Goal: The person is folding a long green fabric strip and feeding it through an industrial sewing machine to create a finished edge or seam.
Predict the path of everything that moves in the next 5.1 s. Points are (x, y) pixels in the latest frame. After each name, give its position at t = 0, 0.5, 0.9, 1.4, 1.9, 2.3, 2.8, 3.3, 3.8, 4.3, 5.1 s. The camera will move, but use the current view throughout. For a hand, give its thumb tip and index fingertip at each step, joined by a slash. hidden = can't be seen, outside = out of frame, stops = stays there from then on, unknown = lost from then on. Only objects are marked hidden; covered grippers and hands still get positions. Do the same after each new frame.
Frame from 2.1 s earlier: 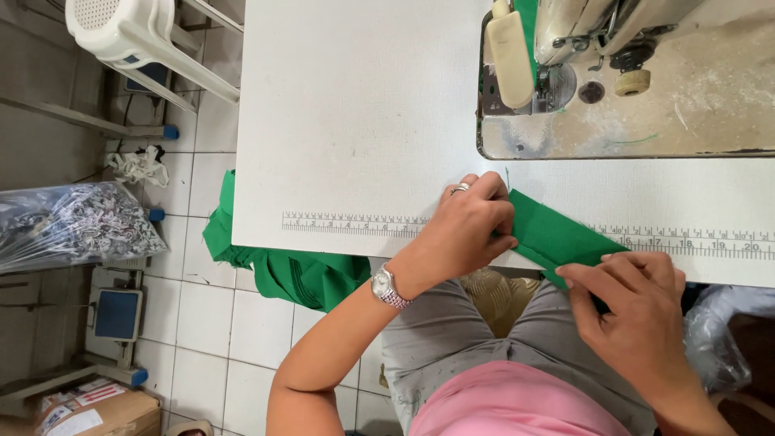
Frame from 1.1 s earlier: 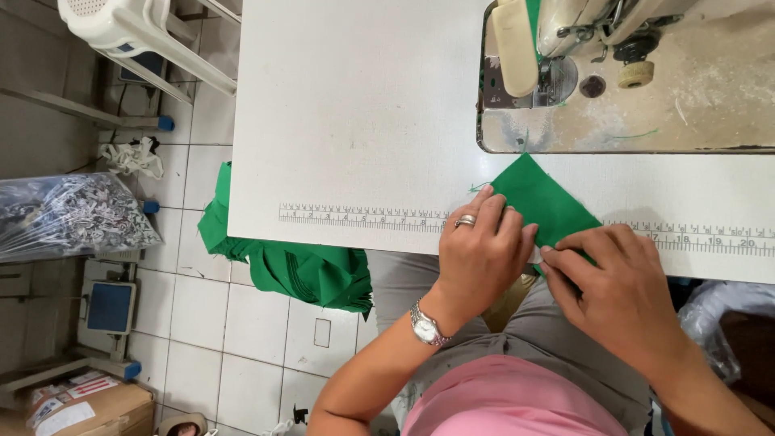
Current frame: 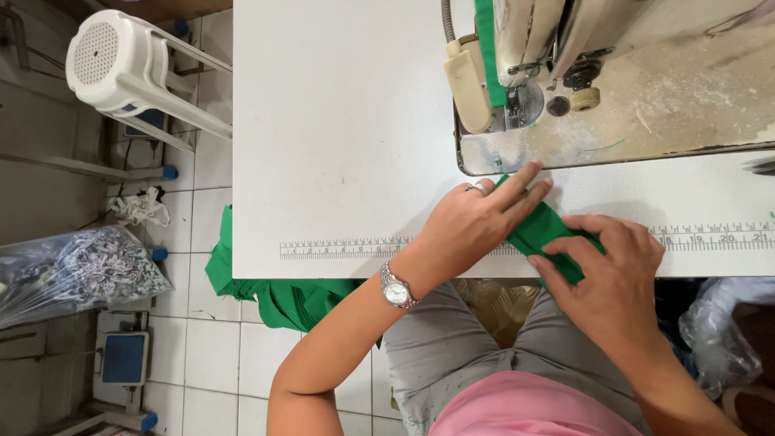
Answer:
long green fabric strip: (542, 233) (540, 235) (541, 241) (539, 233) (536, 234) (540, 237) (542, 232) (545, 228) (542, 226) (540, 224) (564, 249)
left hand: (507, 202)/(544, 183) (520, 216)/(529, 203) (526, 217)/(527, 207) (505, 210)/(503, 221) (496, 244)/(495, 228) (511, 243)/(499, 234) (520, 229)/(510, 221) (521, 202)/(512, 207) (519, 196)/(507, 210) (519, 191)/(509, 206) (539, 215)/(521, 197)
right hand: (538, 256)/(551, 250) (532, 252)/(543, 252) (532, 251)/(537, 234) (562, 254)/(540, 254) (544, 266)/(537, 267) (567, 261)/(563, 263) (557, 255)/(562, 252) (571, 239)/(571, 245) (575, 229)/(578, 242) (574, 227)/(583, 245) (567, 228)/(564, 235)

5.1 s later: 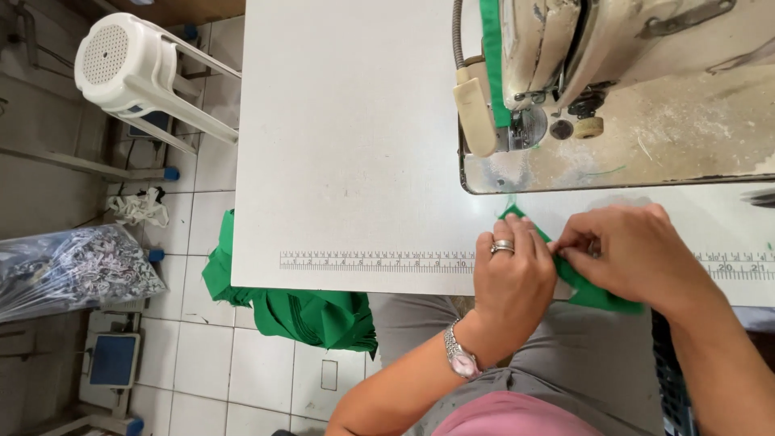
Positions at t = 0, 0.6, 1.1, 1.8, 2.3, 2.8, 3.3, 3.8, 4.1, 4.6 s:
long green fabric strip: (567, 271) (521, 246) (522, 236) (521, 233) (529, 223) (532, 221) (528, 214) (503, 246) (500, 242) (506, 228)
left hand: (543, 237)/(524, 218) (513, 189)/(504, 179) (514, 174)/(510, 151) (511, 164)/(507, 150) (516, 154)/(508, 142) (521, 145)/(506, 123) (528, 266)/(502, 271) (514, 298)/(504, 280) (490, 268)/(489, 276) (482, 283)/(490, 274)
right hand: (569, 250)/(566, 257) (519, 228)/(525, 214) (526, 204)/(524, 188) (524, 193)/(525, 180) (531, 187)/(525, 166) (531, 181)/(527, 156) (551, 198)/(540, 172) (528, 279)/(519, 268) (524, 287)/(505, 271) (521, 282)/(503, 270)

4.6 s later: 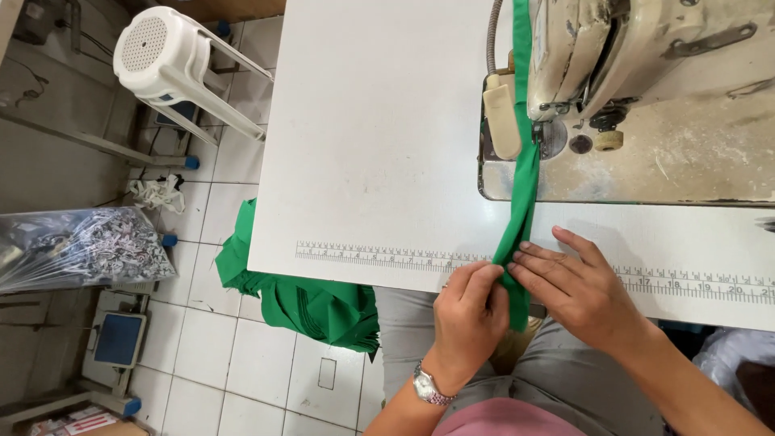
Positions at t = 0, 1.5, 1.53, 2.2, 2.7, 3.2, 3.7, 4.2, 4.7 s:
long green fabric strip: (517, 228) (528, 205) (528, 206) (528, 206) (525, 207) (525, 203) (525, 210) (522, 212) (524, 204)
left hand: (489, 278)/(498, 269) (526, 258)/(524, 267) (527, 258)/(525, 267) (522, 252)/(524, 262) (524, 274)/(526, 264) (515, 231)/(517, 228) (531, 194)/(533, 175) (523, 168)/(525, 169) (530, 173)/(538, 163)
right hand: (527, 280)/(511, 267) (534, 273)/(534, 280) (535, 272)/(534, 280) (539, 269)/(529, 273) (565, 272)/(540, 267) (554, 257)/(530, 243) (554, 257)/(528, 242) (555, 247)/(525, 229) (565, 221)/(527, 207)

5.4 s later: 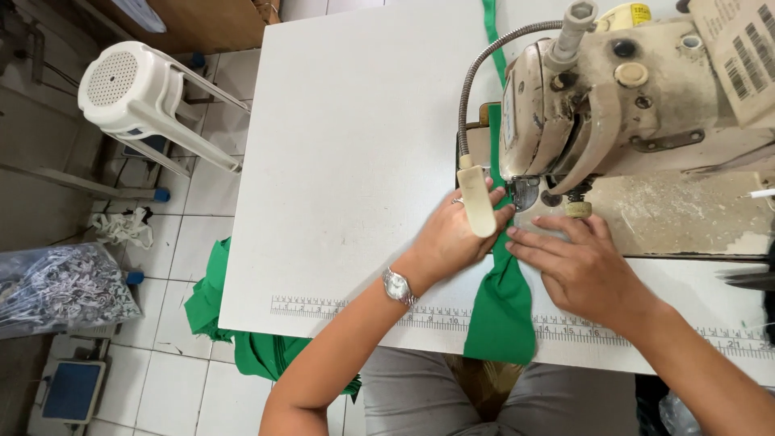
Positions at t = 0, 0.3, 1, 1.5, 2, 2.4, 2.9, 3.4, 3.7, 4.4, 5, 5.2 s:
long green fabric strip: (503, 254) (506, 249) (505, 252) (512, 255) (510, 246) (512, 256) (491, 297) (491, 297) (500, 293) (506, 282) (508, 276) (507, 276)
left hand: (505, 227)/(510, 209) (501, 220)/(505, 214) (501, 232)/(496, 227) (506, 238)/(503, 231) (504, 217)/(503, 203) (505, 242)/(490, 224) (492, 351)/(476, 329) (471, 333)/(457, 339) (475, 347)/(484, 337) (486, 336)/(494, 331) (496, 332)/(504, 343) (500, 333)/(506, 336)
right hand: (541, 264)/(509, 246) (545, 250)/(512, 236) (539, 252)/(511, 241) (540, 244)/(515, 239) (542, 234)/(512, 218) (563, 248)/(535, 227) (524, 336)/(525, 324) (512, 355)/(493, 343) (514, 352)/(499, 343) (513, 351)/(502, 345) (517, 354)/(518, 357) (517, 356)/(518, 355)

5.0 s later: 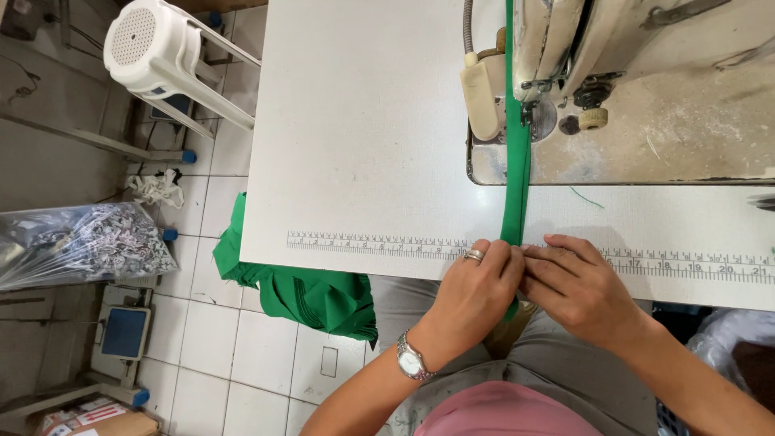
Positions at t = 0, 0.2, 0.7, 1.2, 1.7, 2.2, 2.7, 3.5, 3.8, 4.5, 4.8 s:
long green fabric strip: (516, 200) (515, 199) (514, 192) (512, 176) (513, 181) (514, 180) (518, 174) (515, 198) (512, 195) (506, 183) (515, 172)
left hand: (501, 255)/(508, 266) (505, 256)/(510, 259) (507, 265)/(517, 252) (512, 270)/(516, 259) (512, 272)/(519, 260) (516, 269)/(523, 257) (512, 269)/(525, 257) (519, 179)/(523, 159) (515, 176)/(527, 147) (515, 154)/(518, 148) (518, 134)/(519, 128)
right hand: (520, 274)/(522, 278) (520, 276)/(521, 276) (541, 264)/(527, 259) (527, 183)/(514, 186) (534, 186)/(518, 188) (536, 226)/(518, 220) (539, 239)/(521, 220) (538, 242)/(515, 222) (536, 230)/(511, 212) (539, 201)/(515, 186) (549, 177)/(520, 160)

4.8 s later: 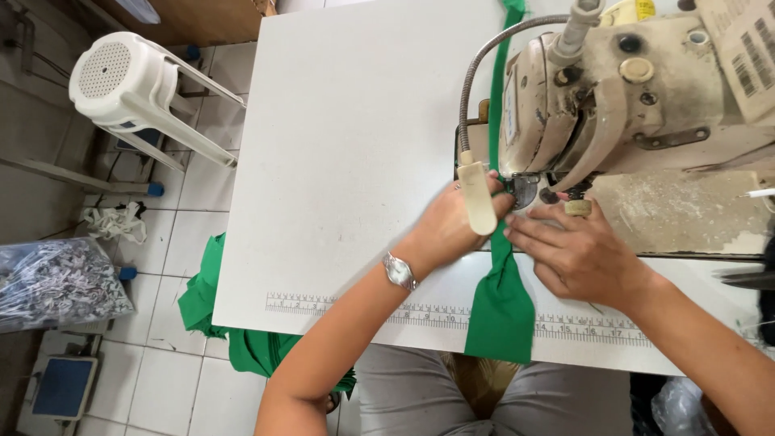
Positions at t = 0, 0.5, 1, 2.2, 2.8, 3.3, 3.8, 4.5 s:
long green fabric strip: (501, 245) (505, 249) (488, 280) (497, 277) (503, 270) (501, 271) (500, 265) (501, 273)
left hand: (503, 208)/(504, 203) (503, 218)/(485, 213) (488, 357)/(477, 324) (477, 331)/(475, 322) (489, 332)/(503, 326) (498, 337)/(504, 338) (502, 364)/(500, 367) (497, 251)/(507, 245)
right hand: (534, 251)/(506, 234) (540, 235)/(512, 212) (512, 330)/(511, 316) (507, 351)/(492, 343) (513, 356)/(510, 358) (526, 384)/(509, 371) (536, 347)/(503, 329) (529, 341)/(499, 336)

